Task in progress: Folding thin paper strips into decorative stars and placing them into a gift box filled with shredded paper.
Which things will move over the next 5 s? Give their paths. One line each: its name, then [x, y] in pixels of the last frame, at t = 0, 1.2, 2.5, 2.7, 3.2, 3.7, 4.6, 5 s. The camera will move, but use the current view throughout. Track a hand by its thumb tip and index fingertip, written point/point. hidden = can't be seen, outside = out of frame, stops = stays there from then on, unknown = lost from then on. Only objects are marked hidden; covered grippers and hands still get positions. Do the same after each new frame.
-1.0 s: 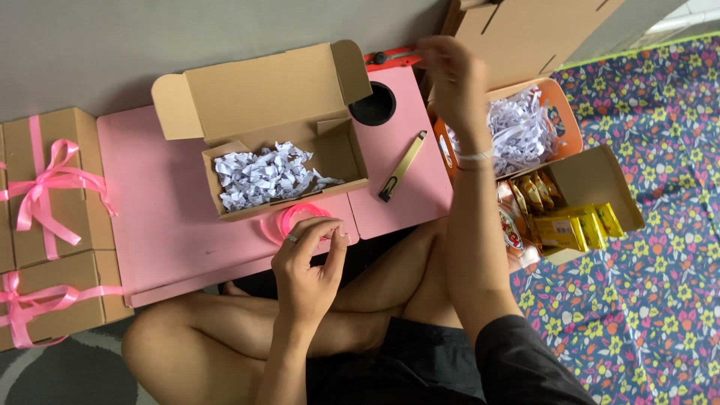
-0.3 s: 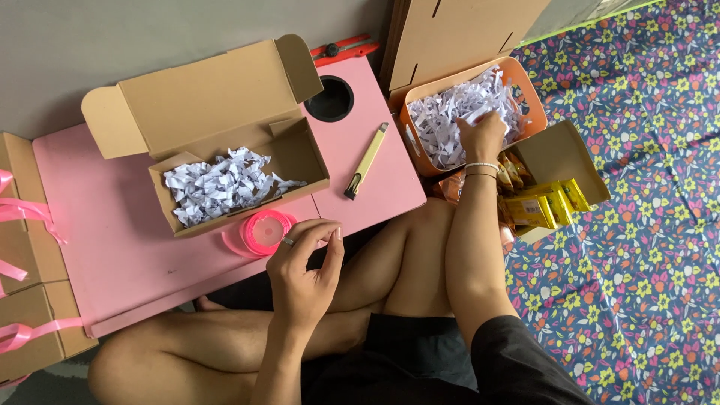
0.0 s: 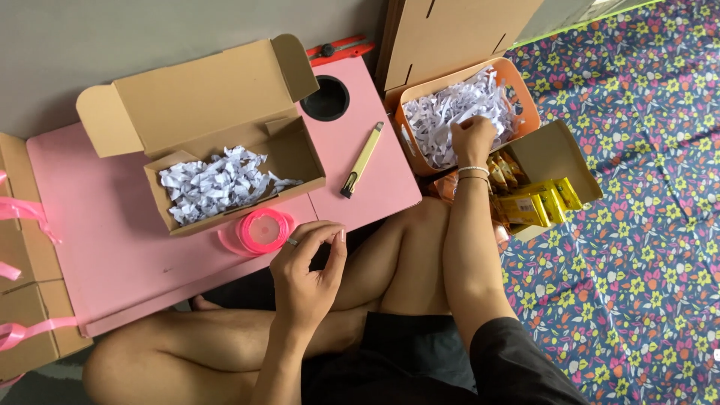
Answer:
small bunch of white paper strips: [465, 119] [374, 168] [302, 203] hidden hidden hidden hidden hidden
left hand: [340, 229]/[346, 231] [341, 225]/[297, 181] [327, 228]/[325, 217] [324, 224]/[303, 221] [371, 319]/[332, 232] [306, 288]/[251, 227] [212, 202]/[186, 187] [216, 159]/[220, 139]
right hand: [456, 127]/[460, 126] [372, 153]/[383, 140] [331, 193]/[301, 187] [340, 185]/[331, 216] [354, 192]/[302, 151] [346, 250]/[270, 210] [286, 222]/[266, 227] [267, 143]/[254, 102]

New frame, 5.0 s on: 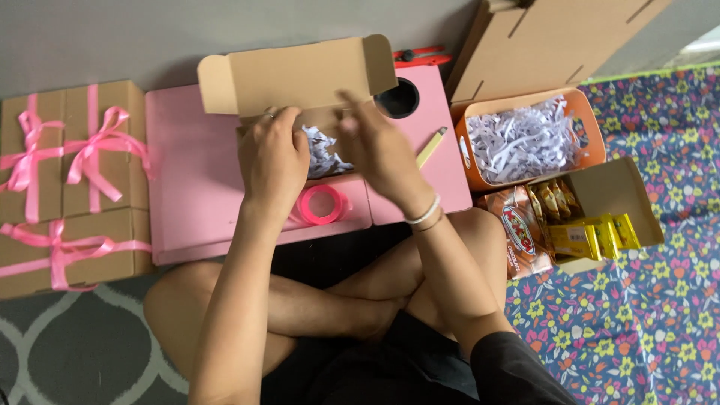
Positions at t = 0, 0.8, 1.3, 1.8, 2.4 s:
small bunch of white paper strips: hidden hidden [534, 122] [404, 171] [414, 228]
left hand: [292, 133]/[298, 117] [350, 142]/[340, 141] [374, 207]/[374, 213] [369, 200]/[349, 151] [424, 210]/[428, 165]
right hand: [343, 123]/[340, 86] [499, 151]/[510, 145] [548, 117]/[533, 122] [426, 154]/[436, 168] [432, 160]/[427, 117]

